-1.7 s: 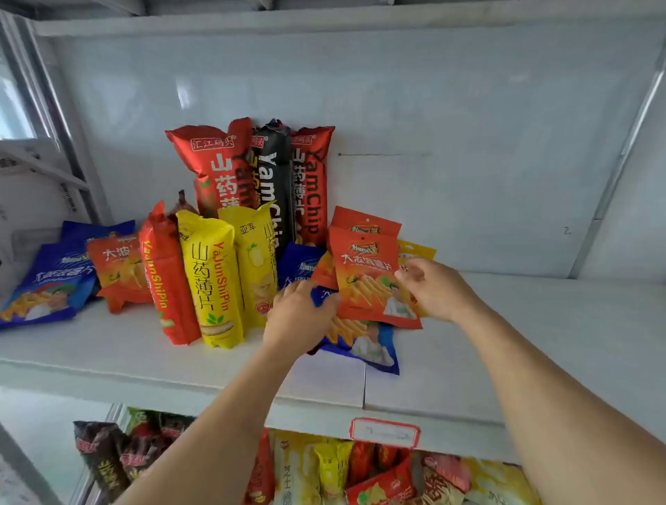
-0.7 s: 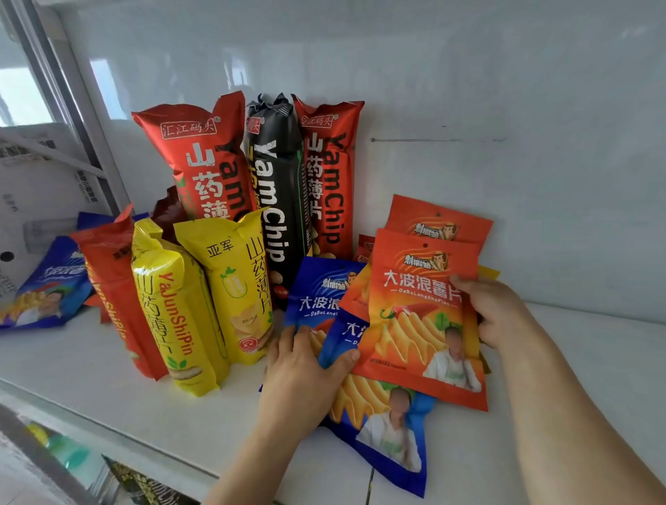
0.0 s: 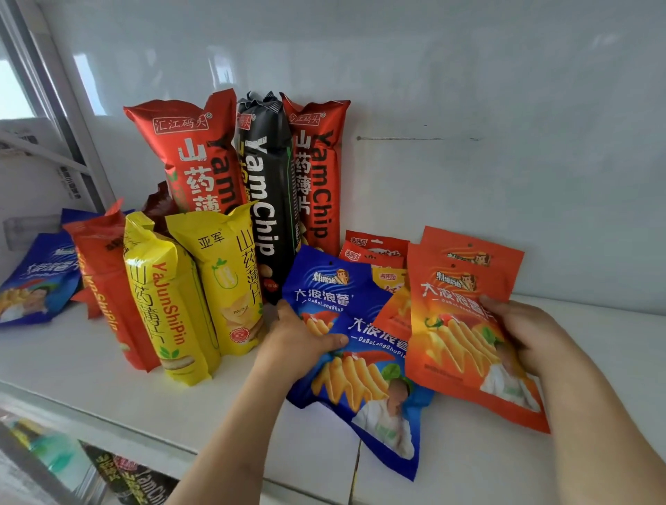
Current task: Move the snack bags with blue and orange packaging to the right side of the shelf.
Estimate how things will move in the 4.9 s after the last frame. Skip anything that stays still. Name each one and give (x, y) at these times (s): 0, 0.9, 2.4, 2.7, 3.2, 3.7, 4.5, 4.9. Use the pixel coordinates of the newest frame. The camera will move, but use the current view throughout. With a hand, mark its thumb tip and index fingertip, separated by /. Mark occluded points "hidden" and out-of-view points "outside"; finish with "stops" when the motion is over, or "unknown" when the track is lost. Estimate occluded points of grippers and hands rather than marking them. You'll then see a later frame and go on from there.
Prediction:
orange chip bags: (465, 323) (461, 321) (425, 350) (419, 347) (442, 357) outside outside outside
blue chip bags: (352, 359) (346, 348) (349, 277) (340, 262) (366, 249) (562, 296) outside outside
left hand: (346, 334)/(286, 300) (319, 317)/(300, 289) (339, 264)/(310, 251) (365, 282)/(313, 256) (378, 269)/(345, 239) (499, 322)/(487, 321) outside (563, 381)/(559, 382)
right hand: (474, 296)/(469, 306) (488, 290)/(480, 300) (422, 294)/(418, 294) (415, 294)/(416, 291) (442, 303)/(427, 301) outside/(639, 345) outside outside

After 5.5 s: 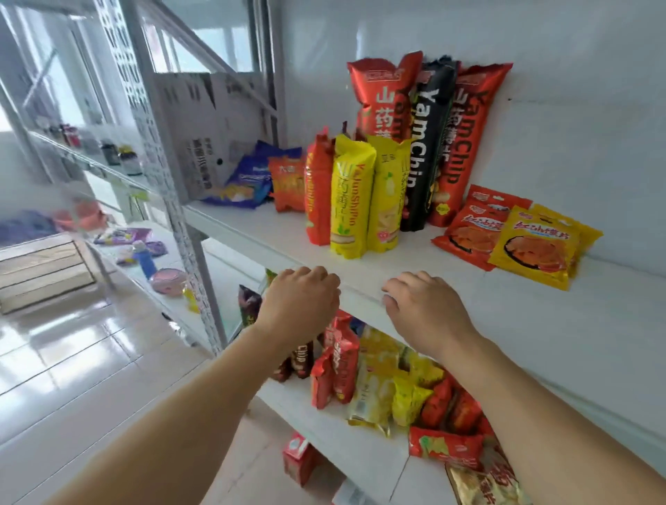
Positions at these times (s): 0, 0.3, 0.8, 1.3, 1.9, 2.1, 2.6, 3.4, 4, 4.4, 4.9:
orange chip bags: (288, 183) (288, 183) (288, 183) (297, 178) (291, 195) (281, 200) (278, 210) (245, 248) (303, 427) outside outside
blue chip bags: (248, 179) (248, 179) (248, 179) (255, 184) (255, 193) (253, 189) (257, 189) (226, 188) (243, 283) (395, 316) (627, 286)
left hand: (330, 294)/(322, 296) (247, 256)/(245, 258) (220, 193)/(222, 190) (252, 174)/(243, 172) (251, 179)/(250, 180) (249, 177)/(248, 179) (254, 173)/(255, 179) (216, 167)/(215, 170) (234, 243)/(237, 254) (382, 262)/(380, 271) (597, 233)/(592, 245)
right hand: (387, 291)/(383, 291) (285, 257)/(285, 255) (257, 188)/(273, 173) (299, 171)/(323, 177) (282, 186)/(312, 192) (283, 174)/(307, 193) (288, 191)/(293, 193) (264, 224)/(263, 224) (323, 407)/(330, 402) outside outside

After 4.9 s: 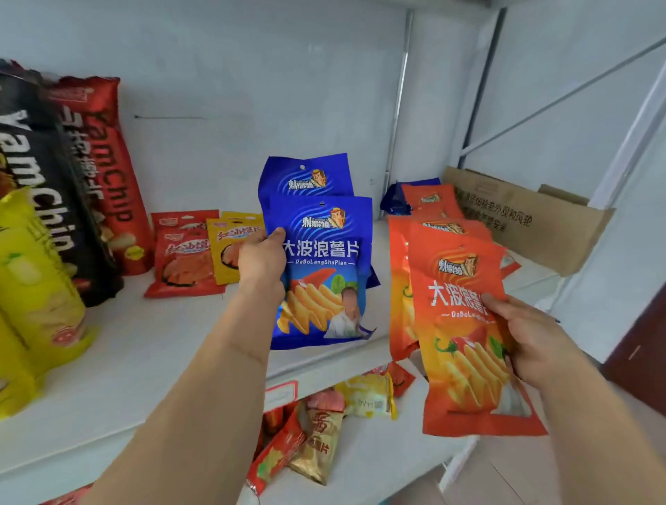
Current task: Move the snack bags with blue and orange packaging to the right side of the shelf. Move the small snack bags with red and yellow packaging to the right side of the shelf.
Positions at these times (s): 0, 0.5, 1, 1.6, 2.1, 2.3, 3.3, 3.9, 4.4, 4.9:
orange chip bags: (460, 323) (449, 254) (438, 237) (443, 228) stops
blue chip bags: (317, 255) (383, 227) (397, 233) stops
small red snack packets: (185, 255) (185, 255) (185, 255) (185, 255) (185, 255) (196, 247) (194, 276) (201, 277) (216, 278) (285, 280)
small yellow snack packets: (231, 245) (231, 245) (231, 245) (231, 245) (231, 245) (246, 249) (251, 252) (266, 248) (308, 238) (329, 242)
left hand: (282, 225)/(284, 236) (353, 211)/(358, 218) (373, 216)/(372, 226) (355, 215)/(344, 218) (234, 226)/(224, 226) (193, 238)/(173, 234) (188, 254)/(188, 257) (189, 260)/(192, 256) (202, 262)/(208, 253) (270, 261)/(274, 255)
right hand: (478, 294)/(468, 295) (478, 221)/(473, 223) (477, 199)/(472, 203) (402, 193)/(395, 191) (288, 229)/(290, 228) (260, 232)/(273, 236) (259, 231)/(256, 232) (268, 236)/(265, 233) (315, 224)/(310, 221) (333, 214)/(335, 213)

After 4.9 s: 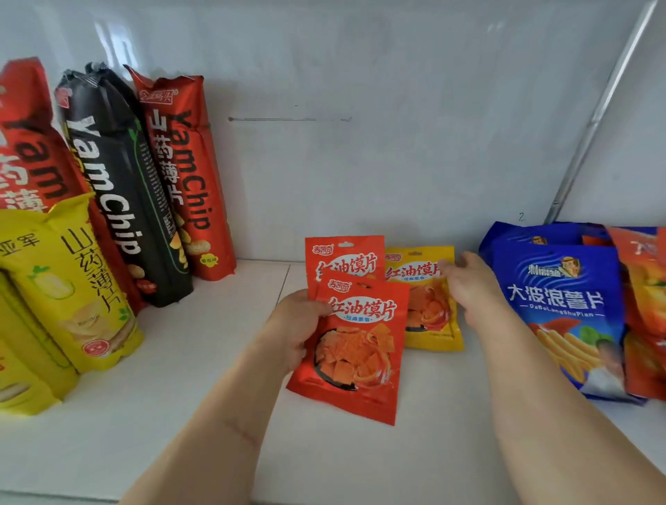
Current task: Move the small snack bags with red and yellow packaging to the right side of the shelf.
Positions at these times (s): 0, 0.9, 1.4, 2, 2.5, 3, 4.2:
small red snack packets: (352, 331) (396, 304) stops
small yellow snack packets: (425, 297) (460, 285) stops
left hand: (332, 309)/(340, 301) (306, 342)/(306, 326) outside outside outside outside outside
right hand: (441, 257)/(447, 254) (361, 335)/(358, 331) (73, 460)/(84, 439) outside outside/(11, 284) (1, 272)/(52, 267) outside/(68, 270)

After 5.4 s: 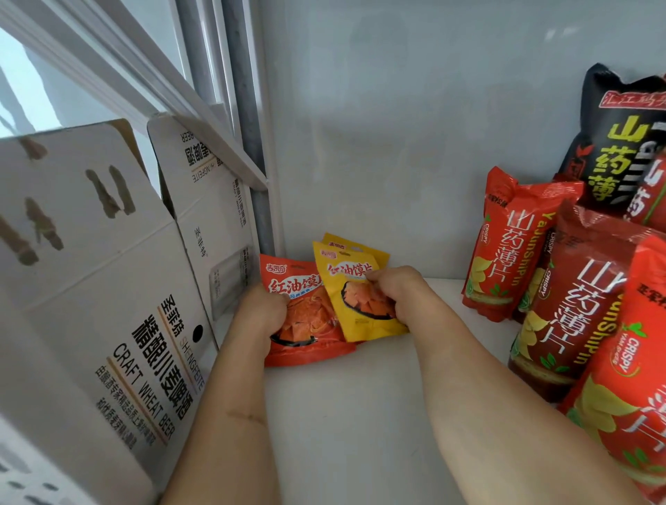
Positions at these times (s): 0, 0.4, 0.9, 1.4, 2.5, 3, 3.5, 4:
small red snack packets: (302, 312) (295, 313) (295, 312) (317, 333) outside outside outside outside
small yellow snack packets: (357, 289) (353, 289) (363, 293) (405, 319) outside outside outside outside
left hand: (282, 292)/(282, 286) (270, 296)/(270, 295) (276, 294)/(274, 289) (300, 314)/(294, 301) outside outside outside outside
right hand: (363, 273)/(370, 282) (371, 271)/(378, 278) (372, 267)/(378, 270) (429, 294)/(430, 309) outside outside outside outside

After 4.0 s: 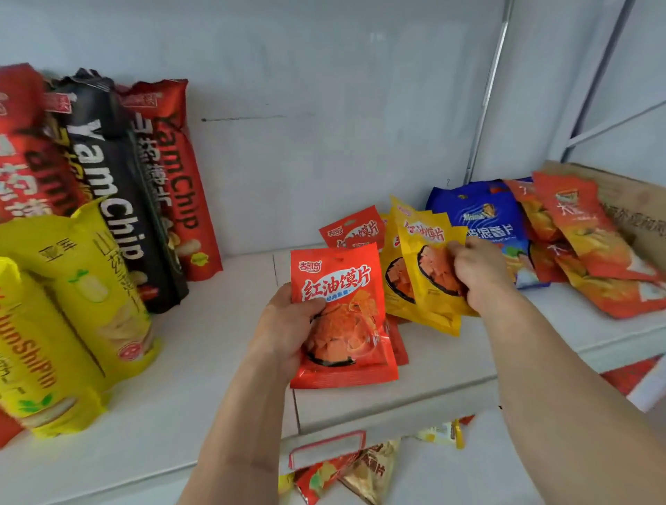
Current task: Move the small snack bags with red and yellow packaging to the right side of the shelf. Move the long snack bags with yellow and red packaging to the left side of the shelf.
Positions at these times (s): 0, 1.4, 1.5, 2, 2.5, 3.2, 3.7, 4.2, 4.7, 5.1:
small red snack packets: (341, 318) (381, 278) (381, 278) (381, 278) (381, 278) hidden hidden hidden hidden hidden
small yellow snack packets: (425, 267) (462, 259) (462, 259) (462, 259) hidden hidden hidden hidden hidden hidden
long yellow snack bag: (36, 354) (36, 354) (36, 354) (36, 354) (36, 354) (15, 332) outside outside outside outside
left hand: (326, 302)/(322, 288) (365, 253)/(338, 246) (360, 257)/(341, 248) (256, 325)/(247, 317) (12, 433)/(15, 412) outside outside outside outside outside
right hand: (453, 237)/(447, 245) (456, 211)/(457, 201) (443, 210)/(441, 203) (314, 298)/(312, 293) (126, 365)/(138, 338) outside/(93, 343) outside/(15, 389) outside outside outside

